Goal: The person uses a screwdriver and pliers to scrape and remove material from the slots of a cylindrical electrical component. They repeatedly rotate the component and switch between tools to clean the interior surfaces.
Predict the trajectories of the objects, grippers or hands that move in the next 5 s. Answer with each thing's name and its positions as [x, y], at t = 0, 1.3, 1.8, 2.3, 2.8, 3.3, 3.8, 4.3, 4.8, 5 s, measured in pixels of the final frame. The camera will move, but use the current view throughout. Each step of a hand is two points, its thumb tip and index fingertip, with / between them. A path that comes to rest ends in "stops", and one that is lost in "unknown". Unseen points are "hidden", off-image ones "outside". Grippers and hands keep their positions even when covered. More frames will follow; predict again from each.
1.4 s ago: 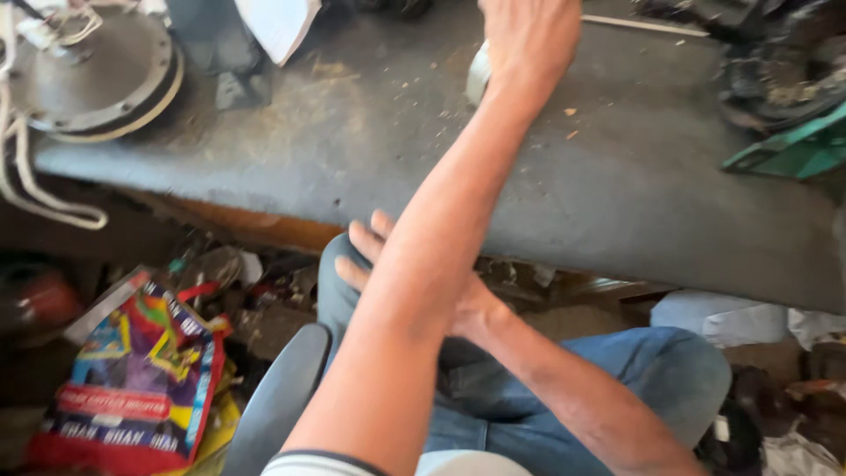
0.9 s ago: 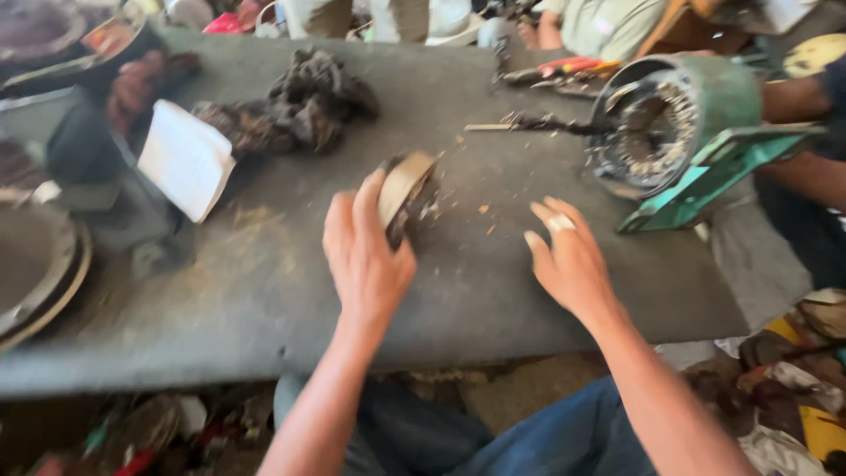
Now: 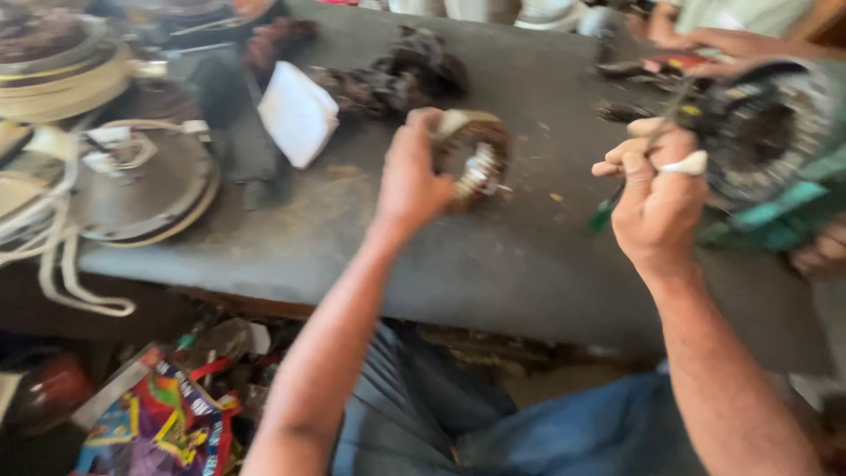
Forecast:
ring-shaped slotted motor stator: [465, 161] [475, 209] [479, 215] [479, 228] [488, 232] [496, 244] [480, 236] [480, 237] [492, 245] [499, 238]
long green-handled screwdriver: [644, 156] [577, 370] [555, 365] [561, 367] [555, 367] [560, 362] [567, 371] [584, 371] [587, 362] [584, 370]
left hand: [449, 166]/[447, 109] [460, 189]/[496, 161] [467, 194]/[504, 165] [468, 208]/[513, 181] [486, 219]/[514, 177] [486, 233]/[511, 188] [464, 223]/[503, 186] [465, 221]/[505, 186] [483, 232]/[536, 209] [501, 224]/[548, 198]
right hand: [636, 157]/[634, 150] [595, 392]/[584, 366] [580, 389]/[565, 368] [586, 389]/[576, 380] [571, 385]/[559, 377] [576, 385]/[564, 376] [585, 394]/[577, 382] [605, 400]/[584, 397] [634, 403]/[615, 401] [629, 408]/[606, 416]

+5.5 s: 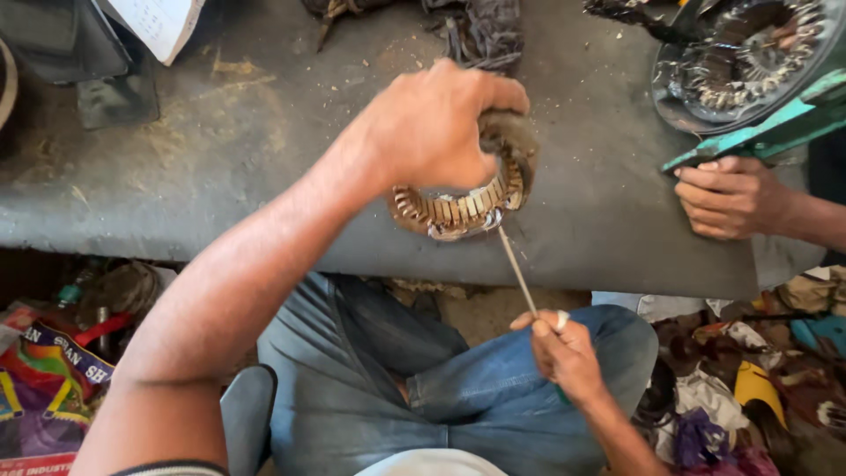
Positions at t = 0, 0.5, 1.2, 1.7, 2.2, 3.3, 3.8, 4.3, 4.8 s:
ring-shaped slotted motor stator: [465, 172] [456, 195] [488, 223] [483, 213] [480, 209] [437, 179] [397, 149] stops
long green-handled screwdriver: [533, 312] [526, 306] [597, 305] [553, 307] [601, 296] [590, 317] [493, 298] [499, 294] [474, 282]
left hand: [481, 157]/[515, 107] [464, 194]/[527, 142] [509, 233]/[549, 209] [491, 230]/[554, 192] [504, 226]/[557, 201] [453, 160]/[461, 116] [393, 98]/[396, 97] [385, 94]/[391, 92] [393, 99]/[394, 94]
right hand: [538, 324]/[519, 329] [535, 322]/[518, 321] [604, 314]/[595, 311] [559, 310]/[547, 310] [603, 306]/[600, 297] [601, 337]/[593, 338] [506, 313]/[503, 309] [505, 303]/[506, 292] [481, 298]/[482, 287]

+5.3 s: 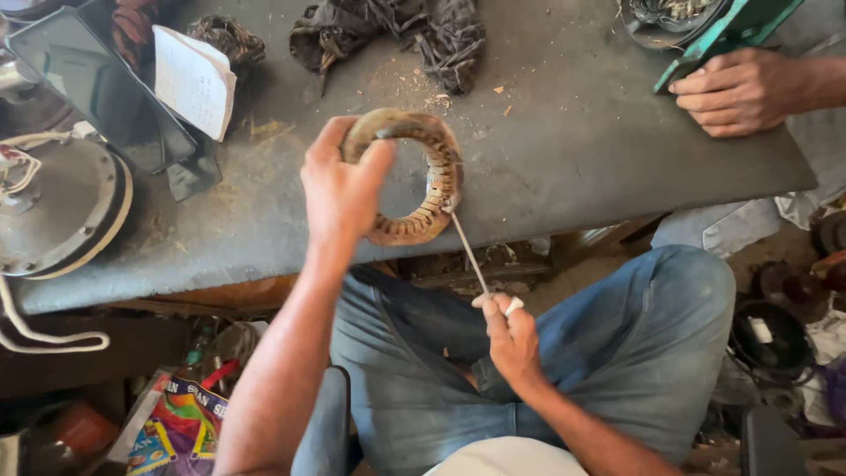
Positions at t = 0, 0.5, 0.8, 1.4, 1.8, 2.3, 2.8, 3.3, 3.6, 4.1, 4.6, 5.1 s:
ring-shaped slotted motor stator: [400, 177] [431, 172] [403, 152] [398, 154] [399, 154] [404, 157] [419, 171] [423, 145] [422, 143] [432, 148] [484, 170] [502, 184]
long green-handled screwdriver: [484, 288] [476, 301] [487, 269] [513, 271] [518, 274] [483, 283] [474, 300] [496, 296] [531, 276] [519, 278] [506, 300] [524, 332]
left hand: [384, 134]/[369, 114] [444, 159]/[412, 114] [394, 107]/[388, 105] [383, 111]/[380, 128] [382, 112]/[382, 125] [385, 116]/[385, 120] [416, 141]/[380, 111] [427, 108]/[417, 85] [427, 105]/[421, 87] [447, 124]/[451, 92] [512, 169]/[510, 131] [523, 198]/[523, 159]
right hand: [489, 296]/[479, 297] [481, 315]/[467, 319] [489, 282]/[476, 281] [524, 286]/[518, 280] [525, 283]/[521, 274] [483, 291]/[472, 289] [475, 305]/[458, 313] [495, 308]/[482, 307] [540, 290]/[526, 292] [523, 291]/[510, 296] [505, 304]/[494, 321] [520, 310]/[503, 328]

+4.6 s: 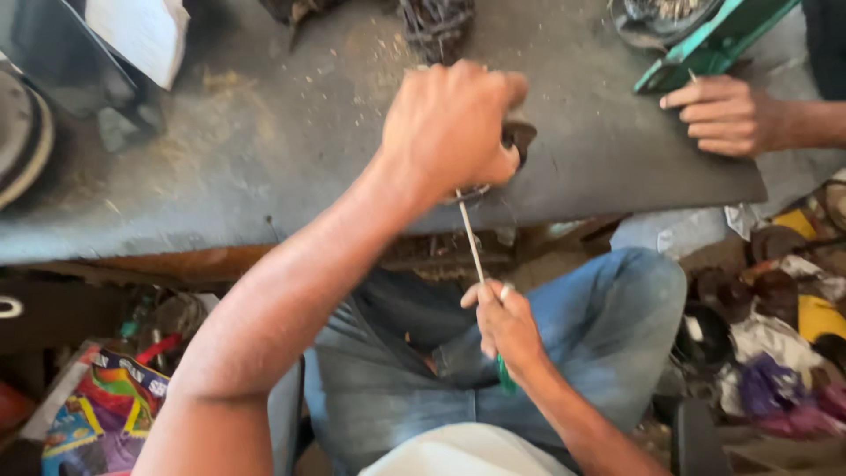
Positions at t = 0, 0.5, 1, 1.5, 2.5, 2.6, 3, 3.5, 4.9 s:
ring-shaped slotted motor stator: [476, 145] [494, 162] [469, 98] [448, 95] [427, 97] [430, 96] [421, 97] [424, 104] [461, 139]
long green-handled screwdriver: [482, 286] [501, 318] [541, 338] [547, 315] [533, 268] [532, 268] [509, 262] [530, 280] [525, 281]
left hand: [505, 147]/[507, 105] [514, 178]/[519, 136] [525, 135]/[495, 53] [511, 31]/[451, 16] [492, 66]/[464, 47] [501, 69]/[469, 39] [470, 71]/[458, 58] [487, 64]/[459, 59] [524, 158]/[515, 113]
right hand: [482, 289]/[469, 306] [499, 296]/[480, 313] [536, 372]/[519, 343] [555, 347]/[536, 320] [543, 293]/[528, 287] [541, 298]/[525, 294] [526, 288]/[506, 302] [550, 313]/[538, 324] [542, 299]/[543, 322]

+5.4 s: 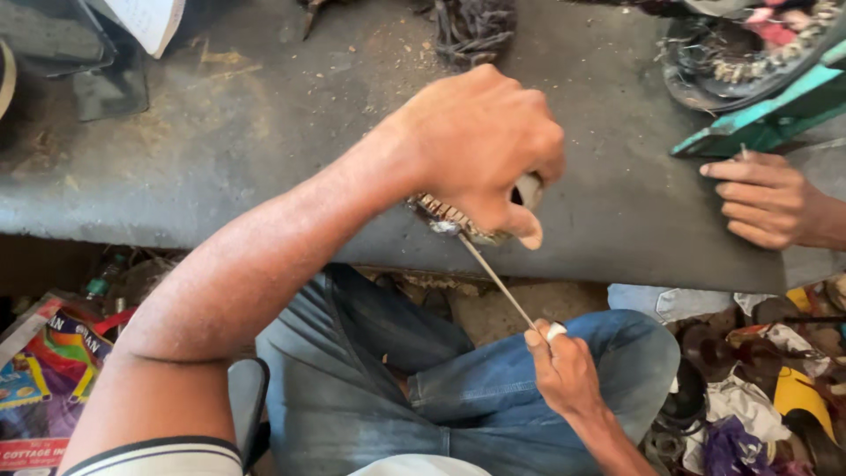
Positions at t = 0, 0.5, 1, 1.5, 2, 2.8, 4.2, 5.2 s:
ring-shaped slotted motor stator: [476, 185] [465, 174] [468, 177] [468, 164] [462, 187] [444, 148] [434, 115] [465, 171]
long green-handled screwdriver: [521, 312] [544, 328] [535, 311] [535, 318] [561, 328] [519, 320] [509, 306] [497, 314]
left hand: [520, 235]/[532, 176] [527, 254]/[511, 200] [511, 240]/[521, 185] [528, 244]/[533, 183] [522, 266]/[517, 220] [531, 150]/[508, 98] [503, 75]/[478, 76] [531, 222]/[537, 164]
right hand: [533, 330]/[534, 328] [550, 344]/[559, 342] [540, 328]/[542, 330] [541, 331]/[550, 359] [557, 345]/[568, 347] [526, 340]/[526, 344] [516, 328]/[509, 340] [503, 331]/[503, 340]

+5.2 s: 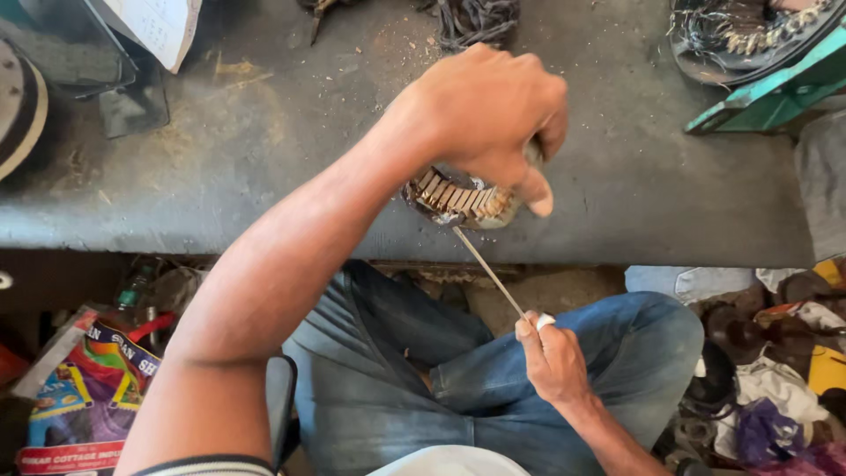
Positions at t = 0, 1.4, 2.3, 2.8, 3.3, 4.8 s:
ring-shaped slotted motor stator: [473, 165] [461, 157] [446, 160] [428, 124] [419, 111] [385, 80]
long green-handled screwdriver: [516, 307] [505, 317] [515, 332] [525, 309] [516, 301] [506, 319]
left hand: [544, 212]/[547, 153] [526, 212]/[529, 157] [530, 233]/[527, 177] [510, 100]/[478, 50] [486, 60]/[458, 55] outside/[408, 12]
right hand: [523, 323]/[524, 332] [507, 333]/[509, 342] [520, 344]/[526, 377] [532, 326]/[535, 347] [519, 315]/[527, 320] [535, 373]/[520, 333]

